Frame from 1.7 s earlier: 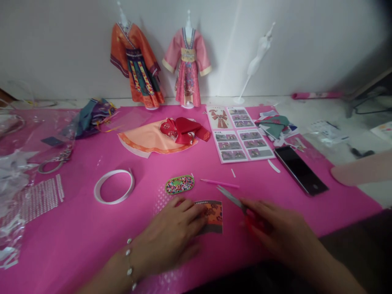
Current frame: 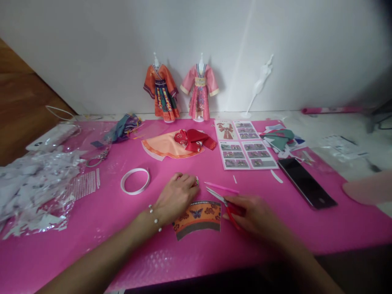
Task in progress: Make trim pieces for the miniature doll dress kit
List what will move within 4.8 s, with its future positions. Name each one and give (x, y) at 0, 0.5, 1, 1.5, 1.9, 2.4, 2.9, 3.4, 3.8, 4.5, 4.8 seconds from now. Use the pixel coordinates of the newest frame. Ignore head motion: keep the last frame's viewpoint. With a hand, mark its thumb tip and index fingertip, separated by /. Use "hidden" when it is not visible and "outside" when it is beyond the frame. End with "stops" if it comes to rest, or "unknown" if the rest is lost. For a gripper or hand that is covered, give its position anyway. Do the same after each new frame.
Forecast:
red-handled scissors: (228, 206) (230, 207) (230, 208) (240, 204) (244, 218) (243, 213) (242, 222) stops
left hand: (198, 192)/(198, 193) (197, 198)/(199, 196) (196, 192)/(199, 191) (216, 188)/(212, 193) (214, 193)/(210, 198) (211, 189)/(205, 196) (214, 193)/(210, 200) (216, 194)/(215, 202) (216, 193)/(213, 206) stops
right hand: (231, 211)/(220, 200) (232, 212)/(223, 205) (232, 212)/(223, 207) (239, 209)/(230, 193) (243, 225)/(235, 207) (246, 223)/(238, 205) (249, 237)/(236, 214) (251, 232)/(237, 212) (251, 228)/(237, 210) stops

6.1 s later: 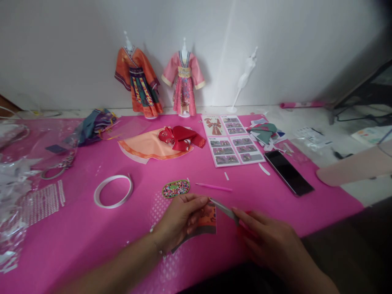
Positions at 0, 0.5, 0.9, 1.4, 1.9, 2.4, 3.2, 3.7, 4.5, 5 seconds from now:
left hand: (211, 197)/(208, 210) (211, 197)/(209, 210) (210, 196)/(208, 208) (227, 254)/(231, 255) (223, 249)/(220, 244) stops
right hand: (247, 226)/(232, 210) (247, 226)/(231, 210) (247, 226)/(233, 210) (251, 225)/(237, 210) (244, 225)/(227, 215) (241, 224)/(224, 212) (241, 224)/(226, 214) (240, 223)/(225, 213) (240, 224)/(226, 214) (241, 223)/(227, 215)

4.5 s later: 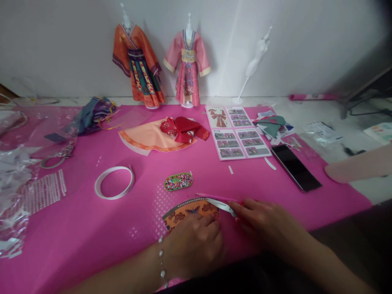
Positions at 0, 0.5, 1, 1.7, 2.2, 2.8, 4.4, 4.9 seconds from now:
red-handled scissors: (235, 212) (236, 212) (237, 211) (219, 192) (250, 157) (246, 184) (238, 179) (239, 178)
pink stylus pen: (216, 197) (216, 197) (216, 197) (212, 186) (250, 155) (242, 161) stops
right hand: (244, 218)/(229, 208) (244, 217)/(230, 209) (247, 217)/(231, 205) (228, 197)/(217, 188) (250, 160)/(251, 153) (246, 190)/(244, 178) (244, 186)/(237, 176) (243, 188)/(238, 175)

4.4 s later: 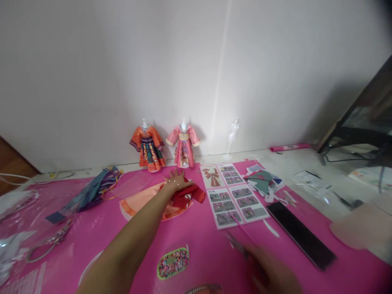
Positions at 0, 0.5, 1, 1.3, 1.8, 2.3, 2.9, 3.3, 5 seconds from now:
left hand: (189, 182)/(184, 173) (203, 187)/(202, 180) (203, 181)/(201, 176) (206, 200)/(208, 193) outside outside unknown

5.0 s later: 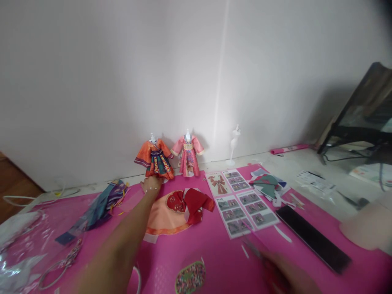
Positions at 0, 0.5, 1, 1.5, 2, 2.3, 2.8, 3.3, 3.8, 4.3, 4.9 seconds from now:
red-handled scissors: (265, 260) (266, 266) (269, 265) (271, 264) (272, 265) (273, 267) (277, 278) outside outside outside outside
left hand: (162, 179)/(157, 178) (160, 190)/(156, 188) outside outside outside outside outside outside outside outside outside
right hand: (271, 272)/(262, 255) (274, 275)/(262, 257) (274, 277)/(263, 257) (275, 275)/(265, 257) (276, 275)/(266, 256) (278, 277)/(267, 259) (279, 293)/(267, 267) outside/(259, 288) outside outside outside

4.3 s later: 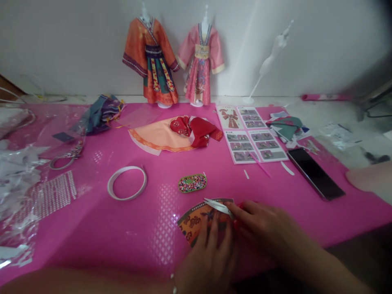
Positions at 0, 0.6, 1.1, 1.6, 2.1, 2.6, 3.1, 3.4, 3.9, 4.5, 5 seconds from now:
red-handled scissors: (233, 212) (234, 212) (233, 212) (234, 212) (242, 212) (252, 220) stops
right hand: (244, 220)/(227, 207) (241, 219)/(226, 207) (241, 219)/(226, 207) (240, 220)/(225, 207) (253, 221)/(235, 206) (264, 228)/(245, 212) (262, 227)/(245, 212) (262, 227)/(245, 212) (262, 227)/(244, 212) (262, 228)/(245, 211) (263, 231)/(247, 214)

